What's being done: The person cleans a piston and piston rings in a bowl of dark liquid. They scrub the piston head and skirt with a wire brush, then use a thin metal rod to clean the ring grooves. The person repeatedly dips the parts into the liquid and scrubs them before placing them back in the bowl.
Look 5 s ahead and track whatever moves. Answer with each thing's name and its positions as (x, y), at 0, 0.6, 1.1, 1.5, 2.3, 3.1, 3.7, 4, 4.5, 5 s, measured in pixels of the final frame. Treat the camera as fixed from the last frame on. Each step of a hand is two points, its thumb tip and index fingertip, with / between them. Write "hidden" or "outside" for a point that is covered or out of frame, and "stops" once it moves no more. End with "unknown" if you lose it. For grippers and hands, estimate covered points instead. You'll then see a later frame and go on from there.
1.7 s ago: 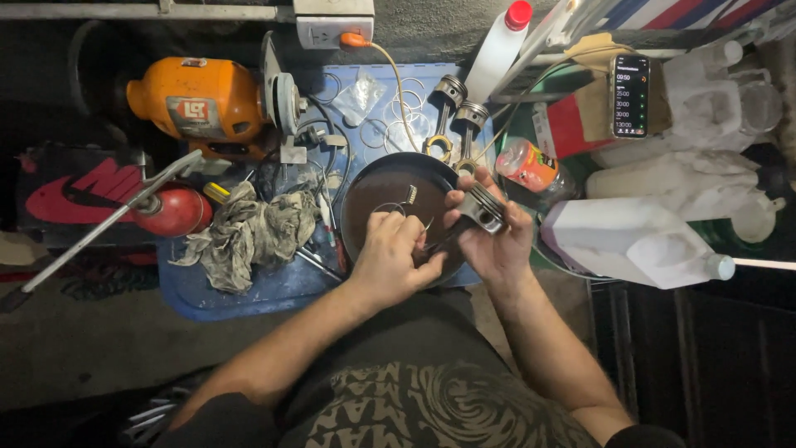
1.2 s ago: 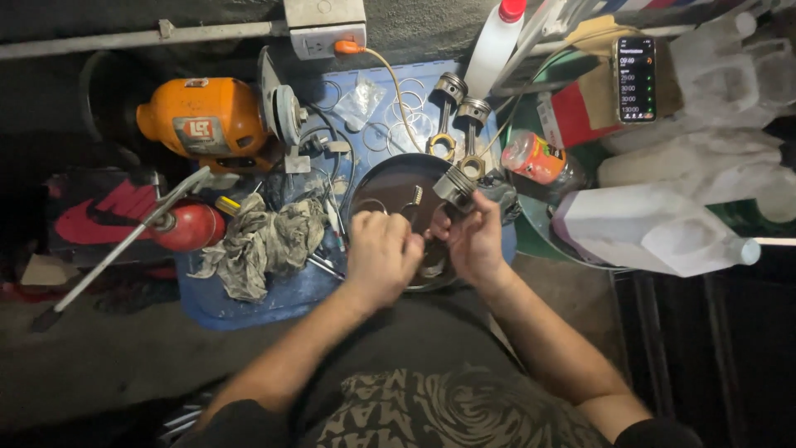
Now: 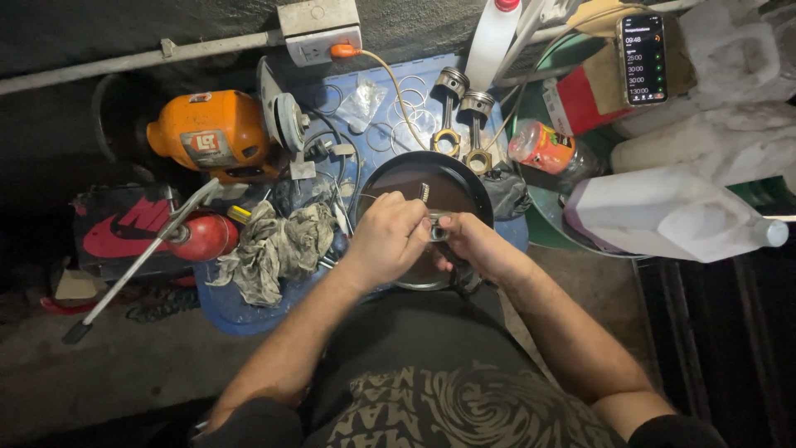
curved piston ring piece: (367, 195) (375, 205) (382, 213) (377, 213) (372, 209) (374, 195) (358, 187) stops
left hand: (430, 218)/(421, 232) (431, 244)/(425, 253) (431, 250)/(421, 268) (433, 256)/(417, 273) (431, 255)/(415, 266) (421, 246)/(405, 255) (419, 230)/(406, 241) (416, 232)/(400, 244) (422, 233)/(408, 238) (416, 221)/(403, 232)
right hand: (434, 220)/(421, 231) (432, 229)/(422, 239) (438, 242)/(428, 249) (433, 244)/(430, 248) (434, 241)/(432, 247) (430, 233)/(421, 239) (430, 215)/(424, 229) (428, 222)/(423, 232) (431, 221)/(433, 228) (450, 205)/(428, 217)

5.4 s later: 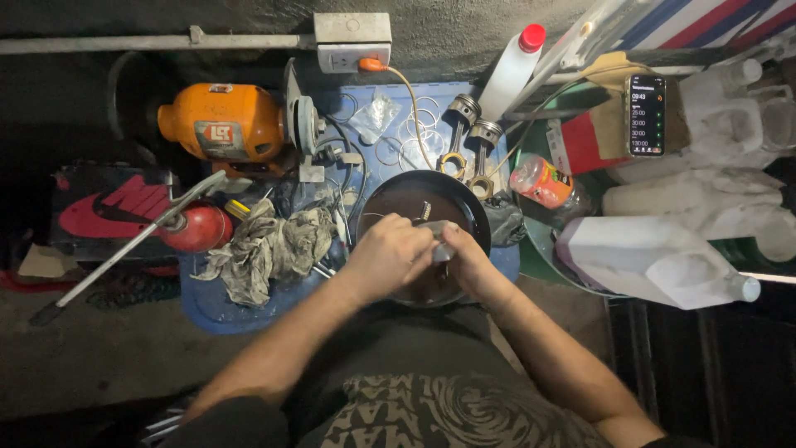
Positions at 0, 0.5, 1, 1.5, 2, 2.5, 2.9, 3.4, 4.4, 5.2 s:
piston with connecting rod: (439, 239) (445, 249) (443, 250) (444, 248) (439, 245) (448, 245) (450, 255) (447, 233) (468, 233) (433, 224)
curved piston ring piece: (373, 214) (382, 218) (366, 224) (369, 219) (375, 220) (385, 216) (388, 218) (358, 220) (349, 220) (341, 216)
curved piston ring piece: hidden hidden hidden hidden hidden (458, 268) (450, 279) (440, 267) (420, 244) (410, 229)
left hand: (438, 251)/(418, 256) (443, 258)/(420, 268) (437, 272)/(415, 277) (433, 265)/(417, 272) (437, 266)/(422, 272) (456, 274)/(435, 279) (447, 281)/(433, 284) (433, 269)/(414, 271) (419, 262)/(401, 261) (414, 253)/(393, 255)
right hand: (445, 225)/(427, 241) (452, 243)/(429, 251) (443, 255)/(425, 261) (448, 248)/(429, 242) (460, 240)/(428, 238) (473, 274)/(425, 222) (472, 287)/(428, 244) (431, 253)/(430, 219) (457, 255)/(461, 205) (428, 234)/(439, 210)

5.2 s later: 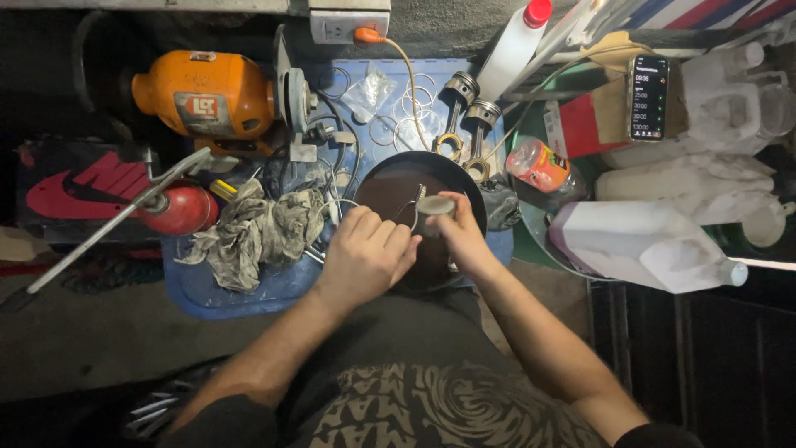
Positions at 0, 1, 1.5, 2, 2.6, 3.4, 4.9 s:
left hand: (420, 240)/(397, 242) (386, 214)/(387, 211) (384, 222)/(384, 223) (393, 233)/(388, 226) (395, 227)/(392, 226) (390, 202)/(388, 194) (391, 216)/(387, 213)
right hand: (429, 220)/(440, 195) (431, 235)/(449, 230) (427, 233)/(447, 226) (426, 233)/(439, 233) (429, 235)/(443, 232) (415, 222)/(443, 202) (416, 223)/(440, 199)

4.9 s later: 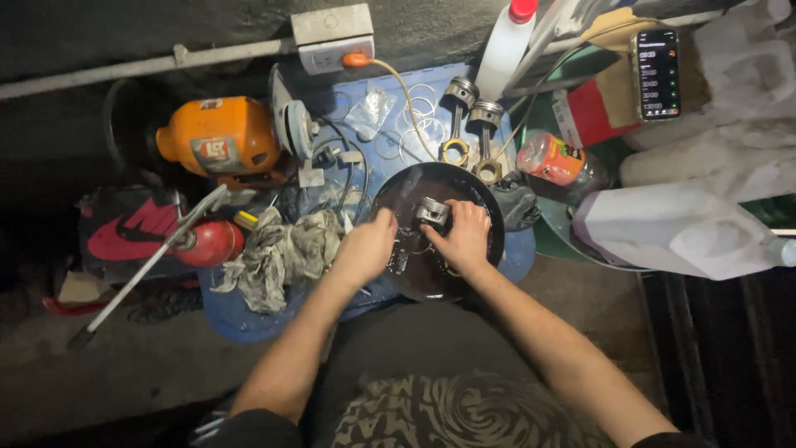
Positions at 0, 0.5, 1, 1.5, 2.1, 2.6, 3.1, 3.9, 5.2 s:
thin metal rod: hidden (420, 238) (423, 233) (424, 236) (427, 236) (428, 234) (425, 236) (419, 221) (412, 221)
left hand: (394, 229)/(391, 226) (392, 277)/(397, 254) (397, 274)/(408, 249) (402, 269)/(414, 247) (405, 266)/(416, 247) (404, 268)/(414, 248) (400, 268)/(409, 250) (391, 254)/(406, 236) (389, 254)/(402, 232)

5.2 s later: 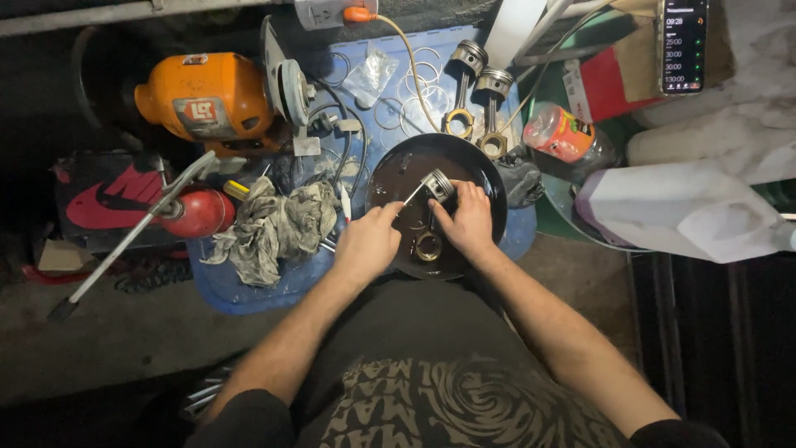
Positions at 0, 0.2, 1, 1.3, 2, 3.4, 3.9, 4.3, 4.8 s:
piston with connecting rod: (437, 187) (435, 184) (428, 175) (418, 180) (424, 181) (433, 176) (447, 185) (453, 183) (460, 190)
thin metal rod: (413, 194) (406, 189) (409, 175) (407, 180) (410, 175) (409, 170) (421, 174) (433, 198) (400, 168)
left hand: (388, 228)/(401, 205) (381, 227)/(389, 208) (412, 230)/(397, 226) (407, 233)/(392, 227) (404, 233)/(390, 226) (409, 235)/(390, 229) (412, 246)/(390, 229) (421, 261)/(402, 227) (410, 250)/(384, 227)
right hand: (428, 206)/(450, 185) (431, 199)/(448, 185) (423, 186)/(439, 182) (414, 195)/(425, 183) (426, 202)/(430, 178) (430, 202)/(439, 176) (438, 216)/(442, 164) (447, 211)/(453, 167) (470, 199)/(448, 177)

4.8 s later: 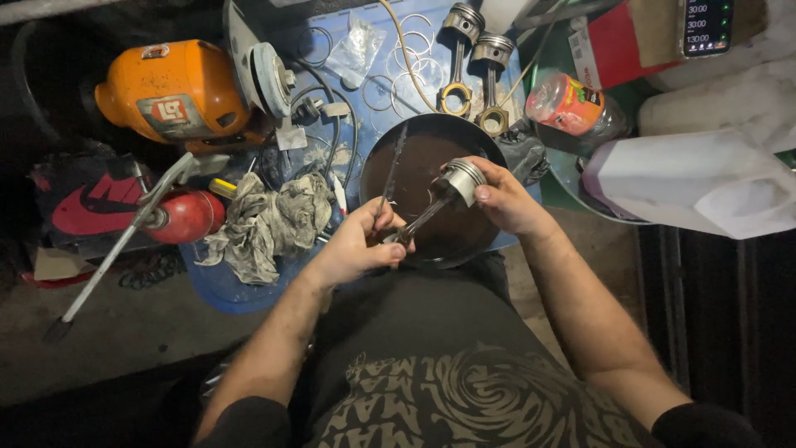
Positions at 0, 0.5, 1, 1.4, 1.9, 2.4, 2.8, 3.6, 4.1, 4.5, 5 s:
piston with connecting rod: (460, 183) (456, 172) (453, 177) (470, 175) (479, 160) (474, 163) (470, 159) (473, 166) (472, 163) (470, 165) (463, 167)
thin metal rod: (394, 164) (389, 160) (417, 193) (421, 180) (425, 182) (426, 192) (426, 194) (424, 199) (425, 200) (422, 199) (418, 203)
left hand: (410, 253)/(381, 229) (396, 241)/(386, 223) (426, 251)/(405, 228) (385, 223)/(385, 209) (376, 215)/(390, 192) (386, 219)/(392, 209) (387, 216)/(388, 216) (393, 228)/(387, 230) (394, 234)/(391, 223) (394, 234)/(385, 230) (387, 243)/(383, 239)
right hand: (471, 192)/(447, 166) (472, 188)/(450, 156) (451, 201)/(443, 153) (455, 193)/(473, 147) (458, 184)/(487, 134) (458, 187)/(478, 142) (458, 185)/(470, 137) (451, 184)/(475, 152) (454, 189)/(466, 139) (444, 188)/(457, 149) (440, 185)/(462, 145)

